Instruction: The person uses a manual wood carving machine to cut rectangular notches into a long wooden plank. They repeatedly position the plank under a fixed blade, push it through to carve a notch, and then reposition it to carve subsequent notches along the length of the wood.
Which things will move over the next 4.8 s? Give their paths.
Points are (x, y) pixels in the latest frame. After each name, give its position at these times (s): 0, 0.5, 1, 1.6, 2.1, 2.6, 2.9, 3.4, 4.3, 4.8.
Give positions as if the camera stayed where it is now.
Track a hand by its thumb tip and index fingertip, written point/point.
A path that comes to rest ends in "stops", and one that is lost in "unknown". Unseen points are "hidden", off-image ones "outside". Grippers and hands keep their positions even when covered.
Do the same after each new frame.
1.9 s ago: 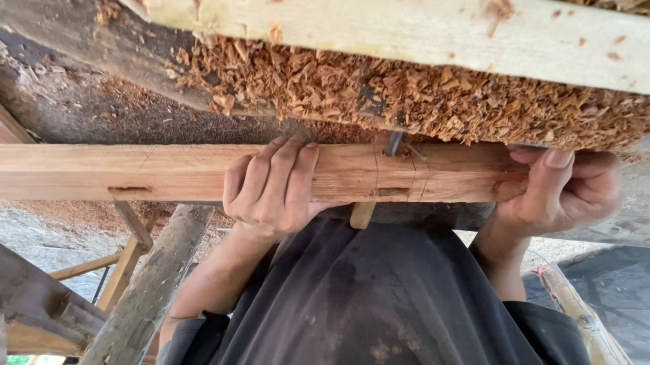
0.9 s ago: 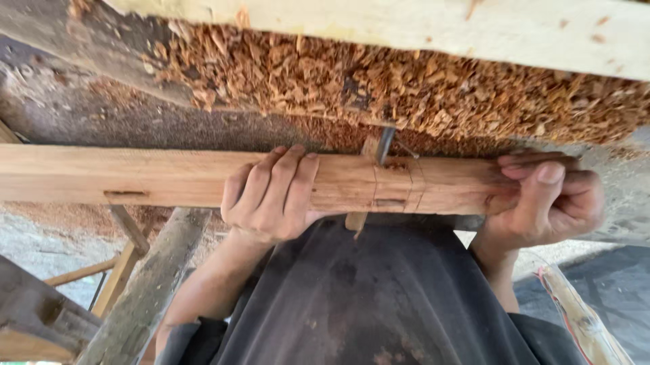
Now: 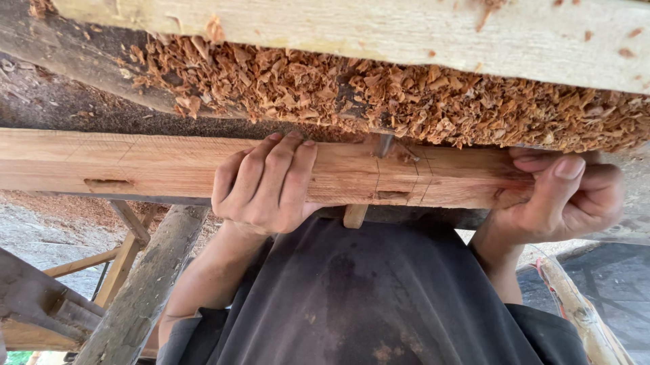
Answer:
long wooden plank with notches: (193, 167) (183, 149) (174, 171) (167, 169) (154, 162) (155, 150) (170, 151) (150, 144) (172, 238) (250, 274)
left hand: (340, 179)/(302, 138) (351, 174)/(300, 123) (341, 189)/(286, 142) (332, 183)/(278, 133) (330, 187)/(271, 130) (337, 182)/(275, 127) (346, 184)/(288, 128) (327, 181)/(271, 117) (350, 227)/(296, 199) (303, 263)/(215, 256)
right hand: (580, 165)/(558, 183) (596, 149)/(571, 164) (577, 135)/(557, 158) (530, 162)/(513, 182) (525, 156)/(511, 174) (545, 143)/(536, 159) (567, 154)/(549, 169) (564, 141)/(544, 162) (486, 236)/(491, 225) (611, 324)/(600, 310)

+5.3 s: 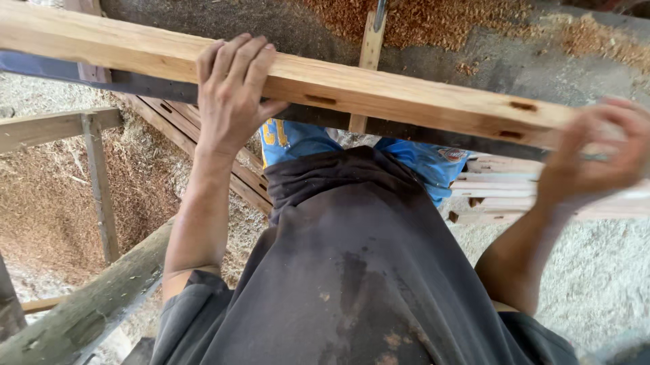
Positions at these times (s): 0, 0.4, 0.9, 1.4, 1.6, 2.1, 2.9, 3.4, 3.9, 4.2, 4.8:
long wooden plank with notches: (279, 77) (305, 75) (317, 63) (319, 53) (322, 53) (324, 48) (324, 38) (322, 59) (327, 57) (328, 57) (330, 48)
left hand: (297, 96)/(277, 27) (319, 97)/(301, 43) (321, 65)/(312, 33) (306, 50)/(308, 25) (306, 46)/(311, 23) (308, 45)/(310, 24) (311, 50)/(312, 4) (307, 64)/(309, 25) (310, 55)/(315, 31) (310, 52)/(317, 30) (307, 41)/(318, 23)
right hand: (594, 88)/(599, 98) (400, 107)/(429, 62) (419, 86)/(440, 65) (420, 70)/(437, 49) (425, 70)/(438, 50) (425, 64)/(440, 47) (417, 60)/(444, 30) (423, 84)/(439, 54) (427, 77)/(443, 61) (433, 78)/(445, 62) (436, 70)/(445, 53)

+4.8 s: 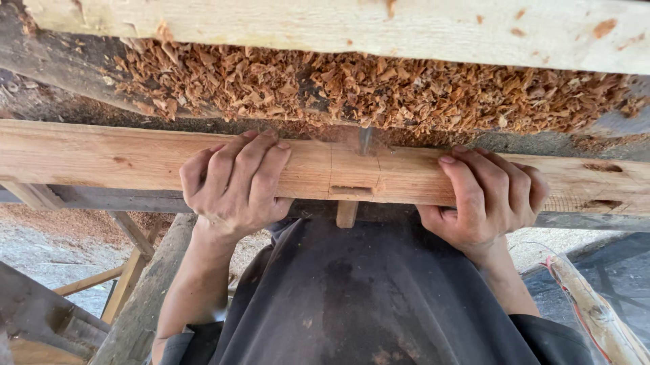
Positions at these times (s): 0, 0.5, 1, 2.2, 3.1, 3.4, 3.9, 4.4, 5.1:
long wooden plank with notches: (300, 169) (300, 160) (309, 181) (310, 166) (313, 178) (310, 173) (317, 179) (315, 174) (309, 157)
left hand: (269, 164)/(279, 144) (274, 161)/(278, 137) (285, 181)/(292, 152) (284, 155)/(290, 139) (299, 177)/(295, 156) (296, 171)/(291, 148) (300, 174)/(296, 153) (292, 174)/(294, 149) (292, 159)/(287, 133)
right hand: (433, 174)/(446, 161) (431, 168)/(458, 134) (438, 185)/(456, 165) (443, 169)/(457, 158) (437, 181)/(459, 159) (431, 181)/(461, 158) (438, 185)/(462, 160) (444, 181)/(469, 154) (434, 173)/(466, 136)

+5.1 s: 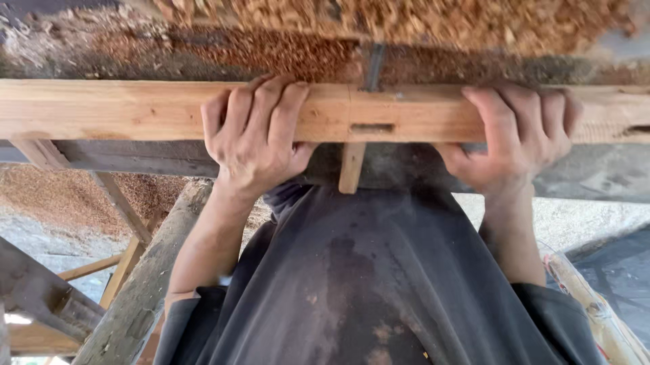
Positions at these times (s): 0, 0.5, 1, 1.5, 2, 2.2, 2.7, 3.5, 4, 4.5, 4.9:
long wooden plank with notches: (317, 113) (326, 131) (329, 132) (331, 132) (331, 108) (220, 88) (204, 91) (168, 95) (161, 130) (165, 136) (189, 135)
left hand: (300, 113)/(296, 83) (313, 127)/(308, 102) (306, 135)/(311, 103) (312, 131)/(315, 102) (314, 103)/(311, 79) (323, 122)/(320, 78) (324, 146)/(291, 121) (287, 174)/(255, 152) (259, 178)/(227, 152) (326, 170)/(296, 140) (322, 161)/(285, 122)
right hand: (439, 131)/(471, 94) (443, 143)/(473, 116) (445, 146)/(470, 121) (446, 144)/(478, 120) (445, 135)/(478, 107) (445, 117)/(488, 86) (432, 97)/(474, 55) (351, 103)/(401, 76) (294, 129)/(328, 94) (377, 174)/(441, 146) (375, 167)/(438, 134)

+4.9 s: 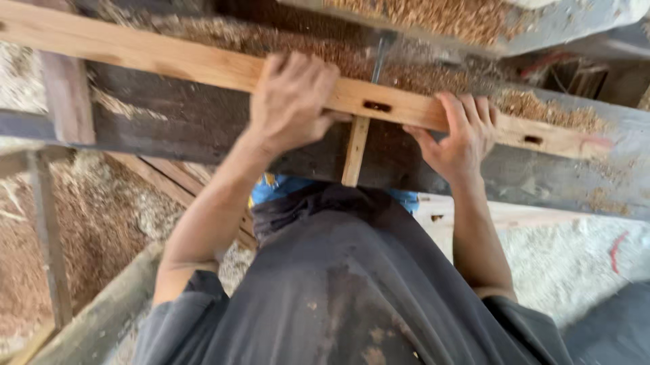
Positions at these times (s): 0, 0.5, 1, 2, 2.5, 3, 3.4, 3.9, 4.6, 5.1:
long wooden plank with notches: (254, 75) (260, 78) (281, 149) (316, 197) (316, 197) (255, 168) (405, 174) (478, 177) stops
left hand: (348, 115)/(332, 66) (352, 119)/(339, 72) (350, 166)/(336, 139) outside outside outside (192, 156)/(148, 140) (289, 154)/(275, 134) stops
right hand: (391, 112)/(434, 82) (401, 118)/(441, 87) (400, 175)/(435, 158) (337, 265)/(342, 242) (318, 256)/(319, 240) (386, 181)/(413, 148) (472, 175)/(508, 146) (437, 143)/(447, 138) (447, 140)/(446, 139) (449, 140)/(447, 138)

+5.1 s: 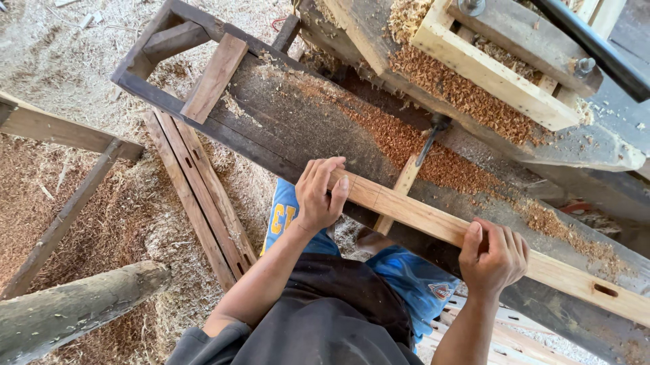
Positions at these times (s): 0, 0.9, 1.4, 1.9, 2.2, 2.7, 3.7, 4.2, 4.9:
long wooden plank with notches: (508, 253) (506, 256) (507, 255) (507, 256) (507, 254) (505, 256) (465, 223) (513, 220) (526, 204)
left hand: (344, 177)/(341, 159) (342, 177)/(337, 158) (342, 178)/(337, 159) (341, 178)/(336, 160) (341, 178)/(336, 159) (340, 177)/(335, 158) (341, 185)/(335, 147) (323, 188)/(323, 176) (372, 133)/(372, 126)
right hand: (479, 222)/(476, 224) (484, 221)/(479, 221) (485, 222)/(480, 223) (486, 223)/(479, 224) (485, 222)/(479, 223) (485, 217)/(479, 218) (469, 190)/(468, 206) (435, 233)/(448, 205) (435, 221)/(467, 198)

